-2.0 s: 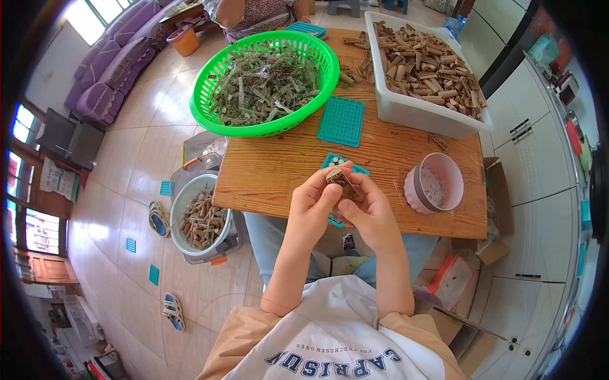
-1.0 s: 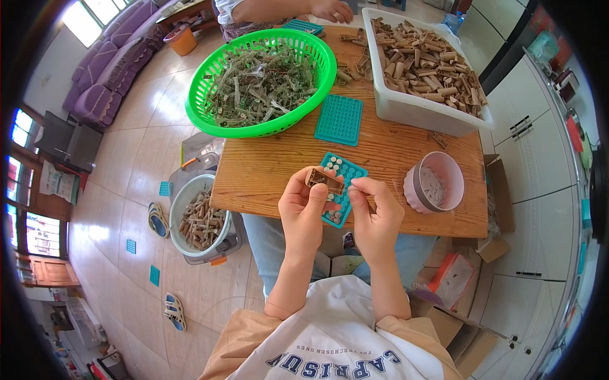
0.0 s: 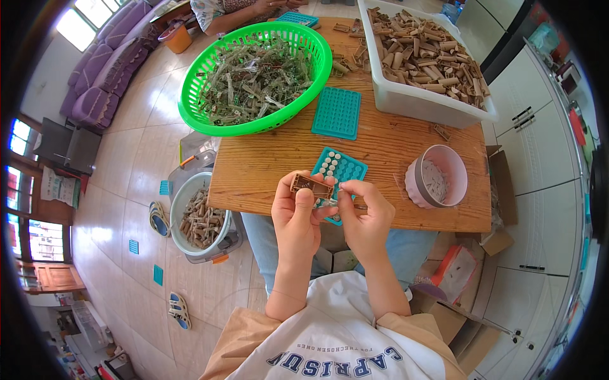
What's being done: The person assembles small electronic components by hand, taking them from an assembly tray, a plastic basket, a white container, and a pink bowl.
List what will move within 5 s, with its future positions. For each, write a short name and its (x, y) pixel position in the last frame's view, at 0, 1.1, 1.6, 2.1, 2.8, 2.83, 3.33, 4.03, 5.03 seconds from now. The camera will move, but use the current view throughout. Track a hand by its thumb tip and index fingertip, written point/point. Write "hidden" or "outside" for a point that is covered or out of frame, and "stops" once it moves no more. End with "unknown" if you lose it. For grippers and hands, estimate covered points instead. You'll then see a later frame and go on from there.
brown casing half with circuit board and wire lights: (312, 186) (307, 188) (301, 199) (296, 204) (298, 204) (297, 204) (327, 208) (332, 210) (293, 198)
left hand: (303, 188)/(306, 173) (311, 191)/(312, 183) (296, 197)/(302, 187) (288, 202)/(295, 190) (289, 199)/(294, 185) (290, 199)/(294, 185) (328, 209)/(329, 193) (332, 210)/(335, 194) (287, 199)/(292, 184)
right hand: (342, 193)/(346, 188) (327, 208)/(323, 196) (371, 193)/(374, 177) (348, 206)/(344, 193) (342, 211)/(339, 202) (342, 211)/(339, 202) (352, 222)/(340, 206) (362, 215)/(362, 201) (341, 216)/(339, 207)

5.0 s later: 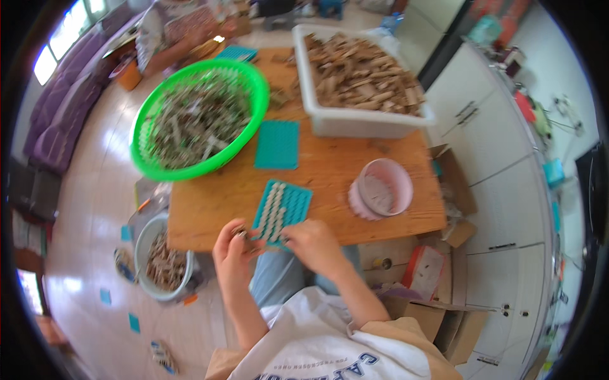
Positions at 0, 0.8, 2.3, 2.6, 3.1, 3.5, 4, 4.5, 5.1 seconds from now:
brown casing half with circuit board and wire lights: (243, 235) (275, 236) (246, 241) (248, 243) (269, 245) (278, 246) (275, 246) (254, 242) (253, 240)
silver button battery: hidden hidden (282, 238) (279, 238) (268, 243) hidden hidden hidden hidden
left hand: (237, 236)/(239, 222) (273, 239)/(276, 222) (243, 239)/(247, 226) (245, 241)/(249, 227) (270, 248)/(271, 232) (280, 252)/(281, 237) (277, 249)/(280, 235) (251, 238)/(256, 229) (252, 236)/(257, 225)
right hand: (291, 244)/(288, 236) (290, 234)/(295, 220) (287, 245)/(285, 231) (285, 243)/(283, 232) (277, 244)/(274, 238) (284, 248)/(275, 231) (293, 226)/(282, 201) (353, 79)/(342, 71) (364, 72)/(371, 67)

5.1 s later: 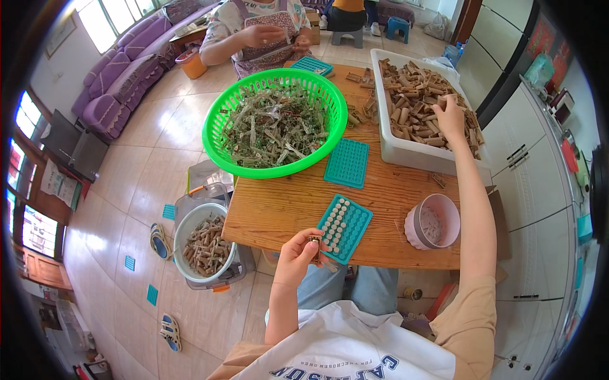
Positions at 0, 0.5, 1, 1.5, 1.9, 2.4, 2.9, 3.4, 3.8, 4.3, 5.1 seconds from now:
brown casing half with circuit board and wire lights: (315, 246) (318, 248) (344, 224) (350, 275) (343, 312) (289, 298) (307, 307) (300, 305) (296, 307) (273, 292) hidden
brown casing cover: hidden (421, 186) (390, 223) hidden hidden hidden hidden hidden (390, 214) stops
left hand: (315, 241)/(321, 233) (319, 246)/(321, 231) (347, 220)/(350, 212) (356, 276)/(364, 271) (347, 317)/(356, 311) (290, 302)/(295, 294) (305, 308)/(311, 302) (301, 306)/(307, 302) (298, 308)/(303, 303) (273, 291)/(279, 287) (286, 284)/(285, 278)
right hand: (436, 105)/(443, 101) (421, 189)/(422, 157) (388, 230)/(386, 208) (396, 207)/(394, 189) (353, 199)/(347, 188) (311, 177)/(299, 170) (319, 177)/(310, 171) (314, 176)/(310, 161) (310, 174)/(303, 168) (310, 306)/(305, 303) (310, 290)/(307, 288)

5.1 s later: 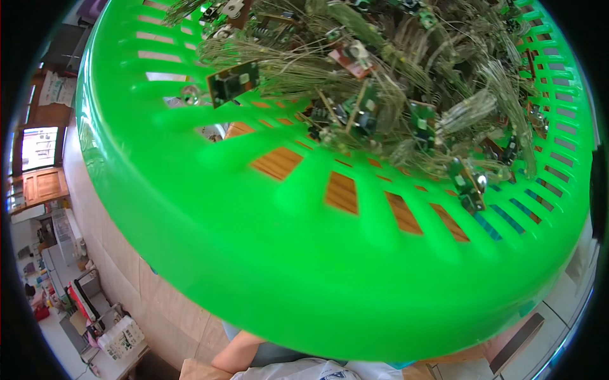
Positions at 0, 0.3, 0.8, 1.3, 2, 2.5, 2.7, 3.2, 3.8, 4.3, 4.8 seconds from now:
silver button battery: hidden hidden hidden hidden outside outside outside outside (452, 364) (434, 373) outside
left hand: (293, 312)/(293, 299) (303, 308)/(303, 291) (347, 296)/(349, 290) outside/(369, 373) outside outside outside/(412, 376) outside/(406, 377) outside/(401, 378) outside/(396, 379) outside
right hand: (318, 261)/(316, 258) (328, 264)/(326, 261) (339, 257)/(339, 254) (340, 305)/(332, 305) outside outside outside outside/(437, 376) (460, 368)/(458, 355) (441, 374)/(444, 368) outside

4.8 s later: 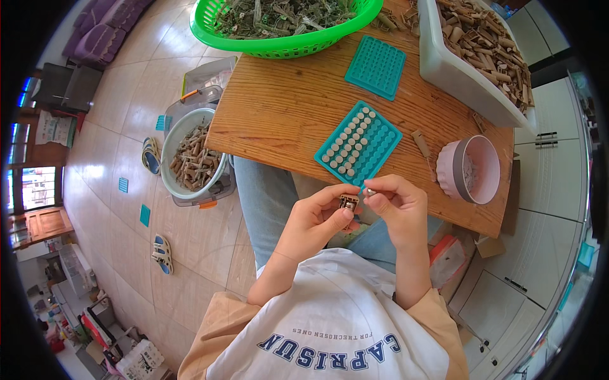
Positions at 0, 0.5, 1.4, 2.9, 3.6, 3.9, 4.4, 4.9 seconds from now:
brown casing half with circuit board and wire lights: (348, 202) (350, 210) (362, 205) (346, 159) (355, 158) (362, 160) (365, 171) (379, 199)
brown casing cover: (421, 143) (421, 143) (421, 143) (419, 137) (407, 146) (384, 165) (376, 175) (380, 206)
silver button battery: (367, 192) (358, 212) hidden hidden hidden hidden hidden hidden
left hand: (350, 210)/(356, 191) (349, 220)/(351, 190) (361, 216)/(364, 184) (340, 144)/(353, 134) (345, 146)/(357, 133) (353, 159)/(358, 138) (363, 185)/(363, 156) (374, 218)/(387, 184)
right hand: (371, 196)/(369, 183) (356, 215)/(365, 209) (370, 207)/(372, 187) (421, 144)/(429, 127) (407, 156)/(414, 138) (383, 178)/(397, 159) (374, 188)/(386, 169) (372, 213)/(389, 199)

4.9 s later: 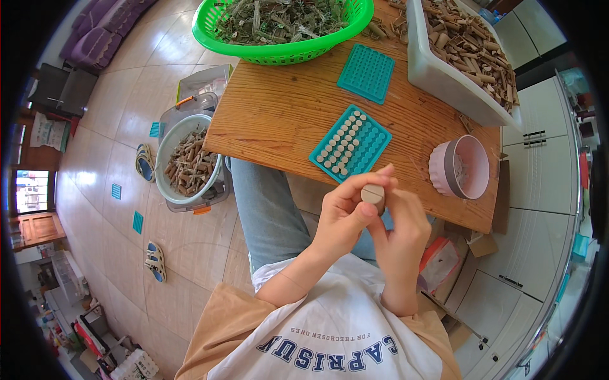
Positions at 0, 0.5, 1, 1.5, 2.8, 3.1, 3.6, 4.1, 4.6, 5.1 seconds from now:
brown casing half with circuit board and wire lights: (372, 192) (355, 186) (345, 184) (330, 183) (322, 189) (324, 188) (340, 190) (362, 202) (368, 201) (363, 199)
brown casing cover: (373, 199) (358, 190) (350, 187) (337, 187) (329, 194) (329, 193) (341, 195) (363, 206) (368, 205) (363, 203)
left hand: (368, 207)/(379, 178) (330, 175)/(356, 164) (316, 172)/(346, 159) (312, 178)/(333, 164) (310, 177)/(335, 175) (312, 176)/(336, 174) (328, 179)/(347, 175) (355, 187)/(375, 188) (361, 189)/(382, 190) (357, 185)/(377, 185)
right hand: (365, 207)/(381, 191) (347, 204)/(365, 196) (341, 203)/(359, 200) (434, 180)/(438, 170) (477, 155)/(471, 155) (479, 168)/(472, 162) (434, 188)/(432, 186) (412, 172)/(410, 174) (404, 177)/(399, 177) (385, 192)/(387, 190)

